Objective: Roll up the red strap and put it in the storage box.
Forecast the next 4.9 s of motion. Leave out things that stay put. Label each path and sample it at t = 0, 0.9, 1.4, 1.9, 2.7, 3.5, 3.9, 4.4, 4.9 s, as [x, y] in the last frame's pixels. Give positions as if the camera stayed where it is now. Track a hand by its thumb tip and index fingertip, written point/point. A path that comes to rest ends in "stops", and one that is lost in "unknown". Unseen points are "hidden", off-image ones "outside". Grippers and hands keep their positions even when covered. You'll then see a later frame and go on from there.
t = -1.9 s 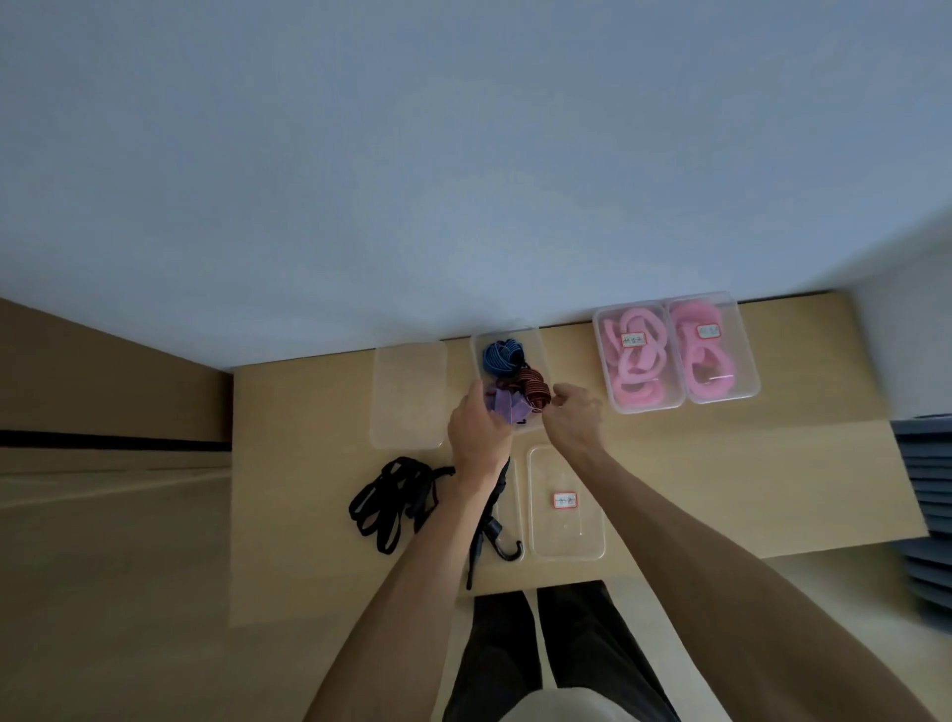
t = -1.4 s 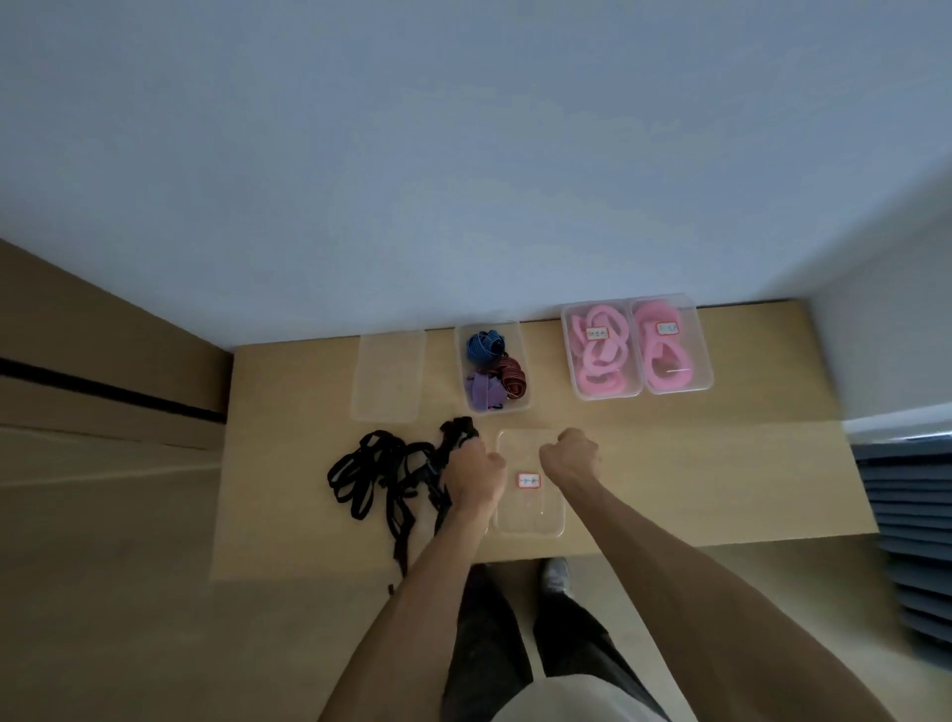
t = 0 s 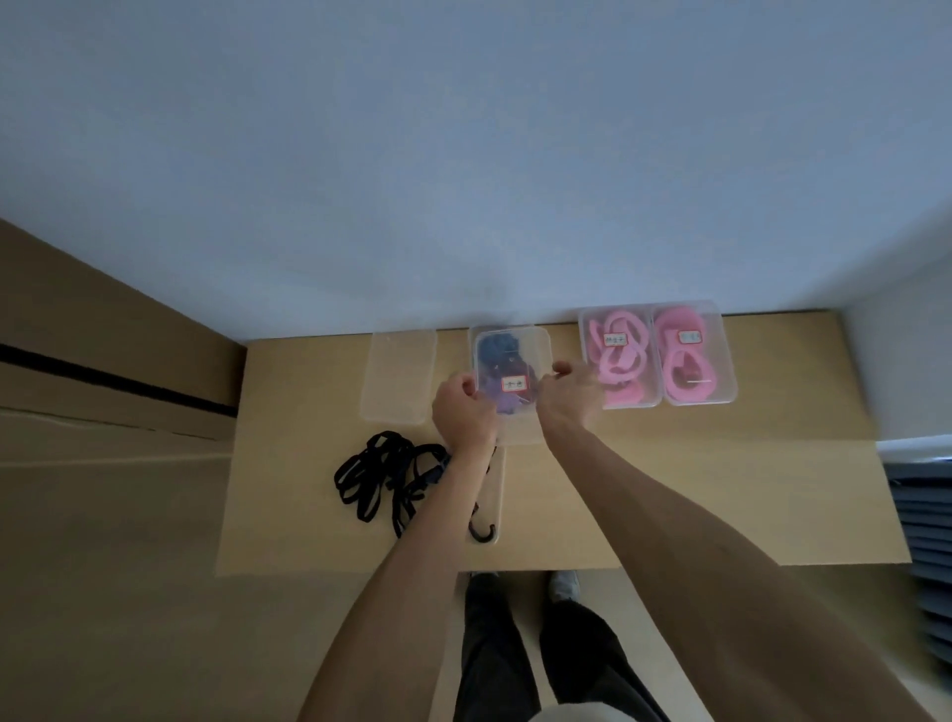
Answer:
clear lid with label: [515, 387] [506, 367] stops
left hand: [471, 397]/[482, 396] [467, 371]/[475, 380] [471, 395]/[473, 392] [483, 390]/[485, 389] [471, 426]/[478, 426] [469, 378]/[471, 380] [463, 364]/[464, 349] [461, 330]/[463, 348] [516, 392]/[488, 341]
right hand: [547, 374]/[554, 366] [538, 363]/[539, 354] [533, 376]/[534, 369] [511, 382]/[532, 383] [547, 419]/[543, 420] [547, 372]/[542, 363] [528, 358]/[530, 341] [533, 338]/[530, 344] [528, 363]/[526, 347]

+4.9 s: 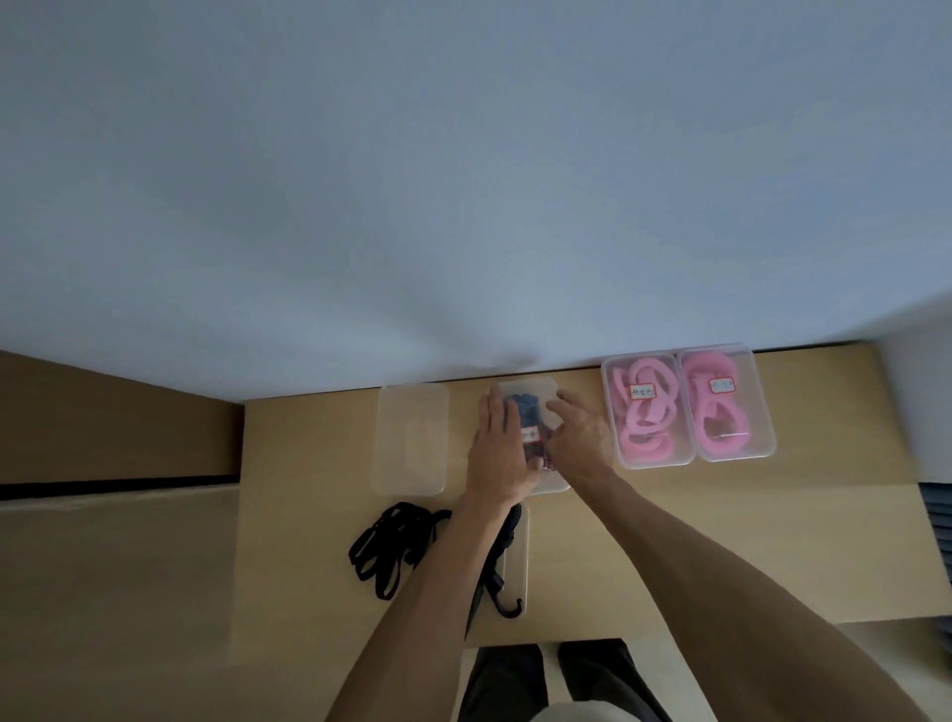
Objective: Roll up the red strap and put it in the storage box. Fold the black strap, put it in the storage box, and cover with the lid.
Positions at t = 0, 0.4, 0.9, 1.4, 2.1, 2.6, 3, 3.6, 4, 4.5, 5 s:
clear box of blue, red and purple straps: [531, 433] [557, 432] [567, 416] [564, 429] stops
clear lid with label: [531, 433] [555, 429] [569, 415] [564, 428] stops
black strap with hooks: [500, 548] [500, 548] [500, 548] [500, 548] [500, 548] [491, 536] [477, 590] [393, 536] [498, 590] [374, 605] [276, 513]
left hand: [544, 456]/[509, 399] [575, 463]/[535, 406] [577, 452]/[556, 410] [532, 482]/[522, 461] [416, 582]/[420, 571] [434, 582]/[446, 557] [456, 574]/[460, 548] [171, 543]/[181, 532] [181, 624]/[259, 655] outside [27, 634]/[95, 662]
right hand: [555, 426]/[551, 406] [609, 440]/[613, 397] [623, 463]/[615, 411] [600, 496]/[589, 454] [489, 598]/[501, 571] [478, 597]/[484, 587] [443, 551]/[446, 568] [229, 665]/[274, 650] [263, 655]/[221, 644] outside outside/[214, 714]

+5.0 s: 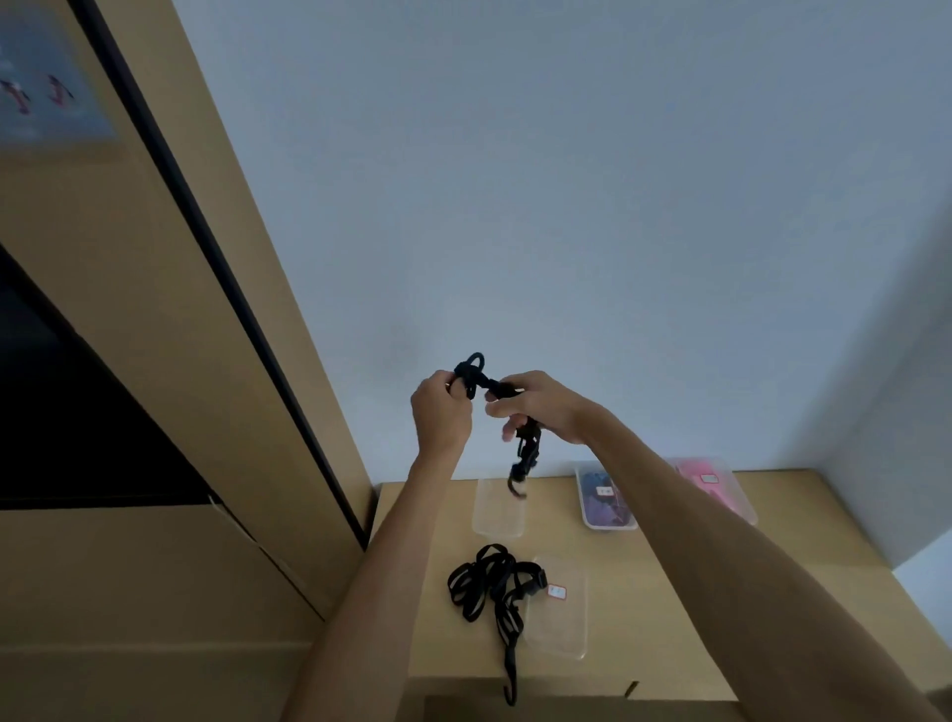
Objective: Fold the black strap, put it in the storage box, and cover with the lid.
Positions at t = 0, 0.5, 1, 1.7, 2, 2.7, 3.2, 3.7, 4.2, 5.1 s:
black strap with hooks: [503, 393] [520, 378] [471, 369] [487, 374] [462, 375] [477, 385] [479, 364] [468, 351] [462, 352] [461, 399]
left hand: [455, 384]/[467, 398] [495, 395]/[511, 401] [449, 379]/[458, 386] [482, 379]/[486, 385] [447, 387]/[456, 389] [463, 411]/[477, 408] [472, 393]/[475, 395] [465, 385]/[471, 382] [471, 380]/[470, 385] [449, 406]/[445, 390]
right hand: [492, 408]/[501, 413] [503, 355]/[503, 357] [476, 396]/[479, 401] [488, 363]/[478, 384] [478, 408]/[479, 409] [489, 378]/[475, 372] [509, 376]/[500, 364] [476, 373]/[485, 363] [476, 373]/[461, 364] [486, 408]/[473, 401]

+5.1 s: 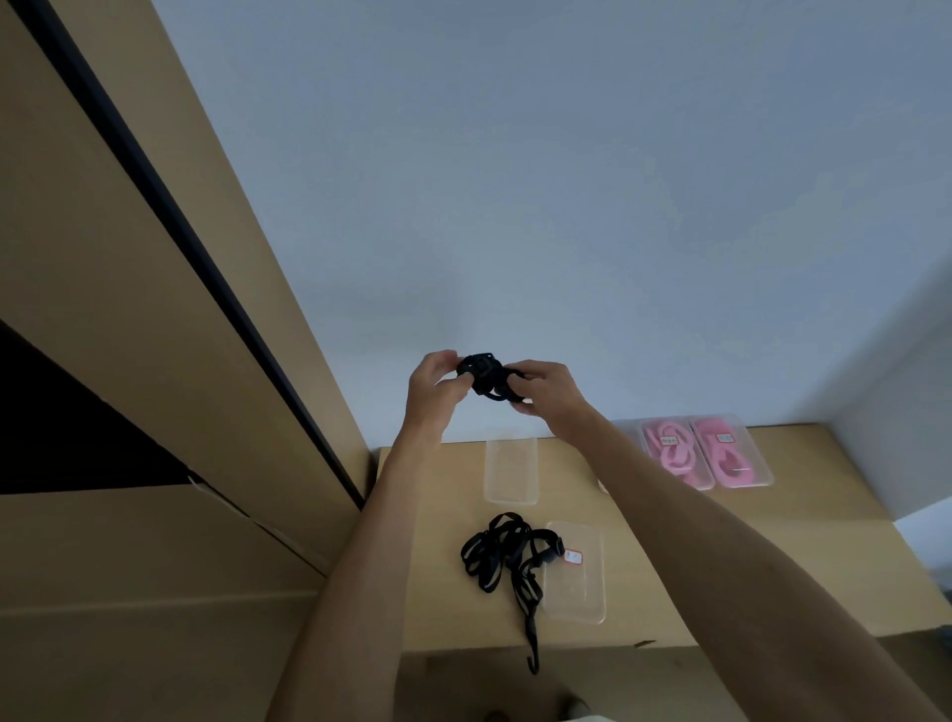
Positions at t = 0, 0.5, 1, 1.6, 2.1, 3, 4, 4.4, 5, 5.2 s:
black strap with hooks: [489, 377] [500, 386] [512, 404] [517, 440] [510, 453] [507, 456] stops
left hand: [470, 380]/[463, 361] [480, 388]/[477, 398] [491, 421]/[496, 408] [495, 448]/[503, 448] [494, 450]/[498, 455] [488, 452]/[497, 452] [528, 573]/[513, 584] [550, 640]/[529, 641] [565, 631]/[535, 651] [569, 630]/[545, 652]
right hand: [514, 384]/[499, 376] [518, 383]/[515, 384] [529, 412]/[535, 391] [525, 453]/[531, 437] [527, 443]/[525, 443] [530, 465]/[520, 452] [557, 551]/[556, 555] [579, 598]/[567, 588] [584, 626]/[574, 608] [582, 635]/[574, 618]

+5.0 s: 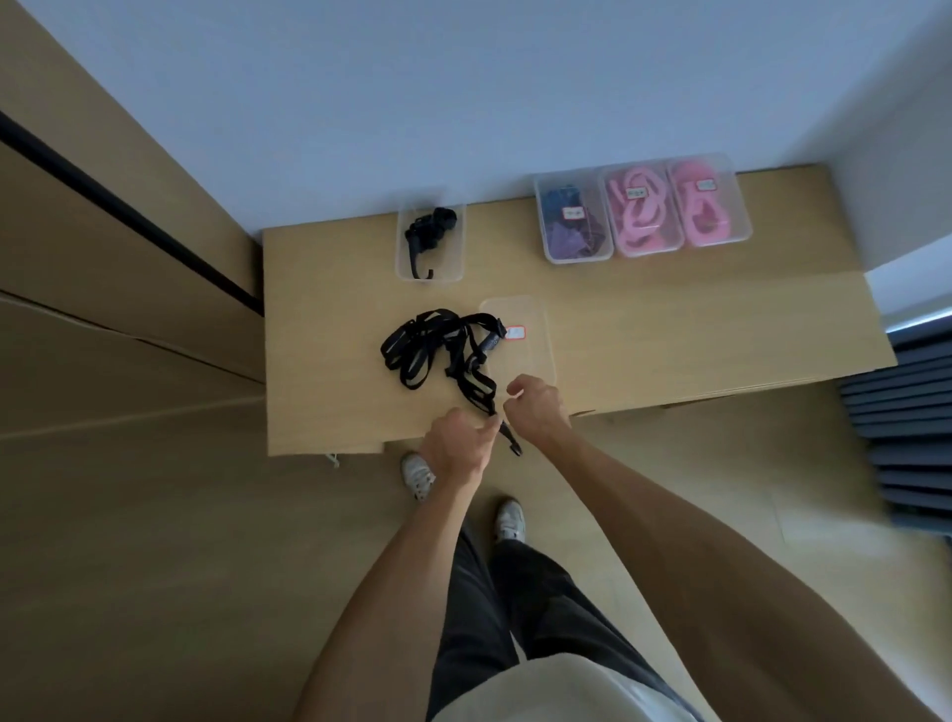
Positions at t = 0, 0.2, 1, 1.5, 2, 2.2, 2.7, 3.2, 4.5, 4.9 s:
black strap with hooks: [443, 350] [446, 350] [466, 323] [446, 217] [479, 193] [502, 128] [511, 21] outside outside outside
left hand: [497, 412]/[466, 433] [503, 410]/[477, 432] [457, 336]/[469, 313] [359, 96]/[358, 101] outside [414, 0]/[427, 19] outside outside outside outside
right hand: [518, 405]/[508, 389] [516, 414]/[509, 399] [482, 323]/[467, 318] [430, 74]/[396, 91] [410, 93]/[414, 77] outside outside outside outside outside

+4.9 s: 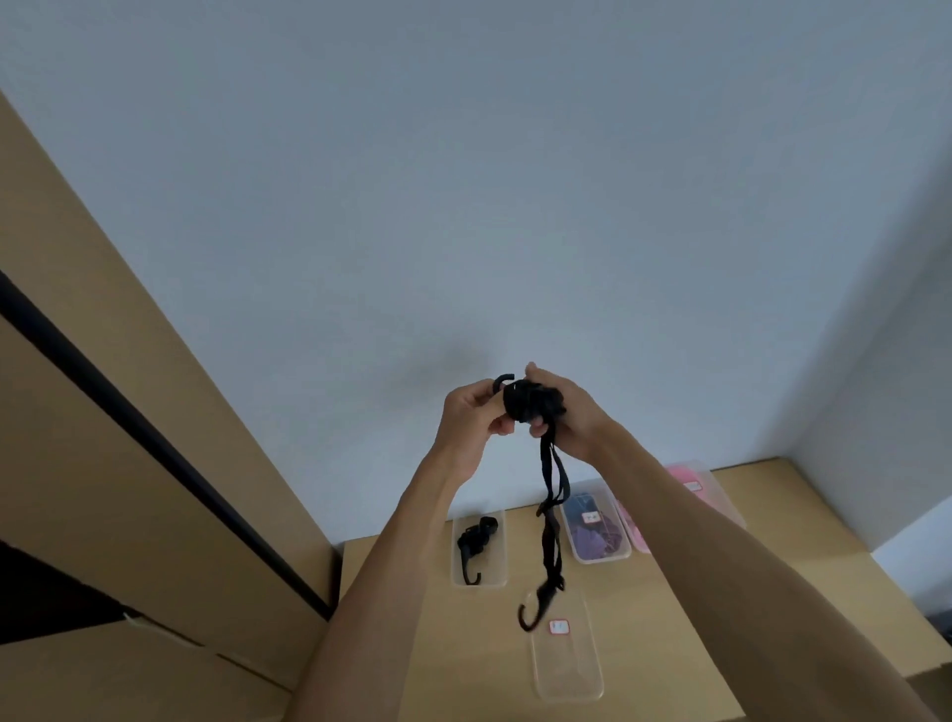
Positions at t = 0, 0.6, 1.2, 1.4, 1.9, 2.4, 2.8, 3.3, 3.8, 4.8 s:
black strap with hooks: [535, 405] [478, 401] [489, 377] [475, 366] [462, 396] [456, 425] [452, 392] [465, 397] [477, 399] [434, 402]
left hand: [517, 394]/[518, 404] [455, 396]/[456, 407] [477, 374]/[484, 375] [463, 365]/[463, 380] [443, 395]/[452, 402] [442, 430]/[438, 429] [442, 399]/[448, 395] [454, 402]/[464, 405] [458, 409]/[456, 399] [415, 415]/[415, 422]
right hand: [523, 368]/[519, 392] [481, 384]/[479, 377] [492, 341]/[470, 356] [478, 365]/[467, 381] [473, 412]/[470, 416] [461, 398]/[452, 398] [463, 375]/[448, 381] [469, 380]/[468, 399] [490, 382]/[484, 395] [452, 414]/[445, 396]

